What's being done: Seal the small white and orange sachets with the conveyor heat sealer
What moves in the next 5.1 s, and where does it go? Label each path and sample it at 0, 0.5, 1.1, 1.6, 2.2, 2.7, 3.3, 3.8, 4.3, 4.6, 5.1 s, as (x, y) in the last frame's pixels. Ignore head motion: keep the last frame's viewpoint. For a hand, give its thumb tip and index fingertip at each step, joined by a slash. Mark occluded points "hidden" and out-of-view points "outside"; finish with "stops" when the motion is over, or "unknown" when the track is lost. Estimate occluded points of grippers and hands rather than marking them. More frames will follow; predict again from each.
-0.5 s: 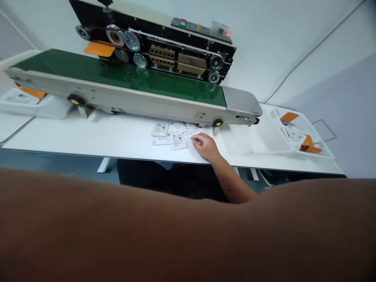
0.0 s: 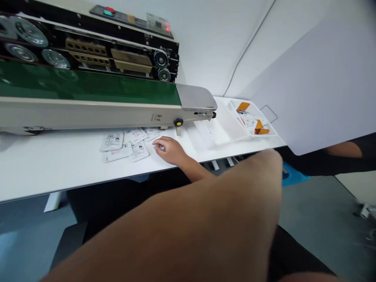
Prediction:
white sachet: (112, 141) (112, 141) (114, 148) (95, 147) (149, 111) (170, 61) hidden hidden hidden hidden hidden
white sachet: (117, 154) (117, 154) (117, 154) (117, 154) (117, 154) (117, 154) (113, 155) (83, 148) (98, 152) (114, 105) (168, 72)
right hand: (156, 148)/(153, 146) (156, 150)/(152, 147) (157, 152)/(152, 150) (154, 153)/(147, 147) (155, 118)/(153, 115) (172, 79)/(178, 74) (163, 71)/(165, 72) (120, 151)/(117, 138) (115, 155)/(110, 153) (133, 111)/(130, 110) (172, 80)/(175, 77)

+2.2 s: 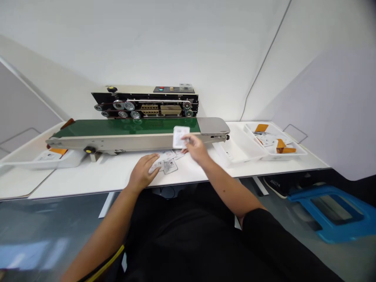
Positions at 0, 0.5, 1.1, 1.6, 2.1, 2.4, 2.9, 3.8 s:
white sachet: (181, 137) (191, 112) (122, 121) stops
white sachet: (156, 165) (156, 165) (156, 167) (141, 161) (149, 164) (161, 135) (192, 111) (166, 115)
white sachet: (169, 166) (169, 166) (169, 166) (169, 166) (169, 166) (169, 166) (169, 166) (158, 170)
left hand: (160, 167)/(161, 158) (161, 174)/(162, 162) (160, 172)/(159, 162) (143, 160)/(139, 157) (148, 166)/(142, 166) (147, 165)/(146, 159) (148, 165)/(148, 158) (150, 165)/(150, 160)
right hand: (183, 141)/(182, 139) (194, 115)/(198, 111) (188, 113)/(190, 113) (161, 164)/(159, 155) (158, 166)/(155, 165) (170, 138)/(169, 137) (194, 116)/(196, 113) (160, 177)/(159, 165)

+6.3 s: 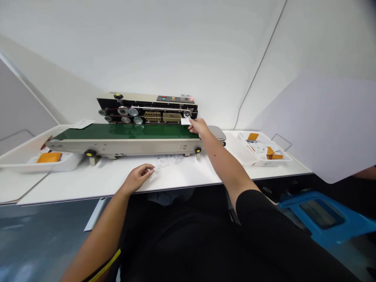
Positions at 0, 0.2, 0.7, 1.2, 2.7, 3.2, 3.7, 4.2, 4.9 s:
white sachet: (162, 161) (162, 161) (159, 166) (166, 165) (178, 124) stops
white sachet: (176, 159) (176, 159) (176, 159) (176, 159) (176, 159) (178, 157) (166, 165) (165, 166) (185, 131)
left hand: (154, 171)/(154, 169) (154, 171)/(154, 169) (153, 168)/(152, 166) (155, 170)/(153, 170) (153, 168)/(153, 163) (155, 168)/(154, 166) (157, 171)/(157, 166) (157, 171)/(156, 167) (161, 184)/(165, 171)

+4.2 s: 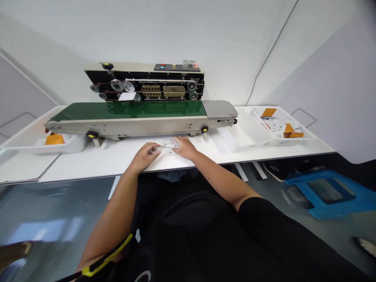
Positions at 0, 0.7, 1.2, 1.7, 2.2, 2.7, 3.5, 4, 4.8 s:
white sachet: (167, 146) (188, 100) (197, 88) (196, 83) (196, 83) (196, 83) (196, 83) (196, 83) hidden
bunch of white and orange sachets: hidden hidden hidden hidden hidden hidden hidden (282, 82) (161, 147)
left hand: (160, 151)/(160, 147) (166, 164)/(170, 152) (167, 170)/(173, 158) (167, 166)/(171, 157) (167, 162)/(171, 154) (168, 161)/(171, 154) (166, 160)/(170, 153) (167, 161)/(170, 153) (155, 153)/(156, 147)
right hand: (173, 149)/(172, 139) (198, 108)/(193, 108) (201, 98)/(202, 95) (203, 91)/(204, 90) (289, 119)/(294, 113) (265, 124)/(277, 120) unknown

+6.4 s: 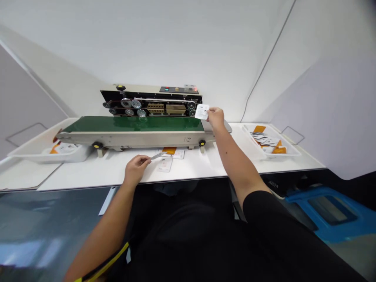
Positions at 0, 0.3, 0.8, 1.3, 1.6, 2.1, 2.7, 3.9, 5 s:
white sachet: (202, 111) (196, 112) (170, 116) (170, 116) (170, 116) (170, 116) (170, 116) hidden hidden
white sachet: (156, 156) (156, 157) (146, 151) (162, 157) (162, 161) (162, 161) (163, 161) (194, 112) (101, 117)
left hand: (149, 160)/(149, 160) (150, 161)/(148, 160) (146, 157)/(141, 160) (159, 165)/(154, 166) (161, 166)/(160, 164) (161, 167)/(160, 163) (162, 168)/(161, 163) (168, 177)/(169, 165) (167, 181)/(171, 169)
right hand: (206, 112)/(205, 111) (199, 114)/(201, 112) (174, 146)/(173, 144) (165, 161)/(167, 159) (169, 159)/(169, 159) (168, 159)/(170, 160) (169, 159)/(170, 160) (199, 114)/(200, 112) (172, 169)/(169, 159)

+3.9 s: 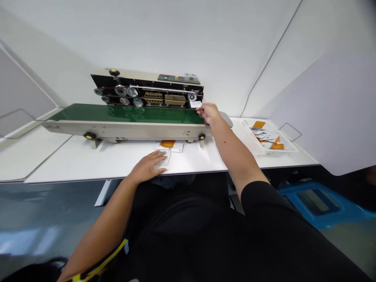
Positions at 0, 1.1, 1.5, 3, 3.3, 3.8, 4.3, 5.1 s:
white sachet: (196, 103) (92, 102) (92, 102) (92, 102) (92, 102) hidden hidden hidden
white sachet: (164, 159) (168, 161) (165, 157) (164, 153) (198, 105) (196, 104) (181, 103) (181, 103)
orange sachet: (167, 143) (167, 143) (167, 143) (167, 143) (167, 143) (167, 143) (166, 143) (161, 156)
left hand: (166, 170)/(167, 158) (166, 174)/(170, 163) (156, 158)/(159, 157) (163, 163)/(159, 162) (162, 162)/(159, 158) (161, 161)/(159, 160) (160, 160)/(158, 159) (165, 163)/(164, 150)
right hand: (199, 106)/(200, 104) (170, 162)/(167, 152) (171, 163)/(168, 154) (171, 157)/(170, 158) (199, 118)/(197, 119) (199, 107)/(201, 107) (169, 152)/(166, 148) (165, 163)/(162, 150)

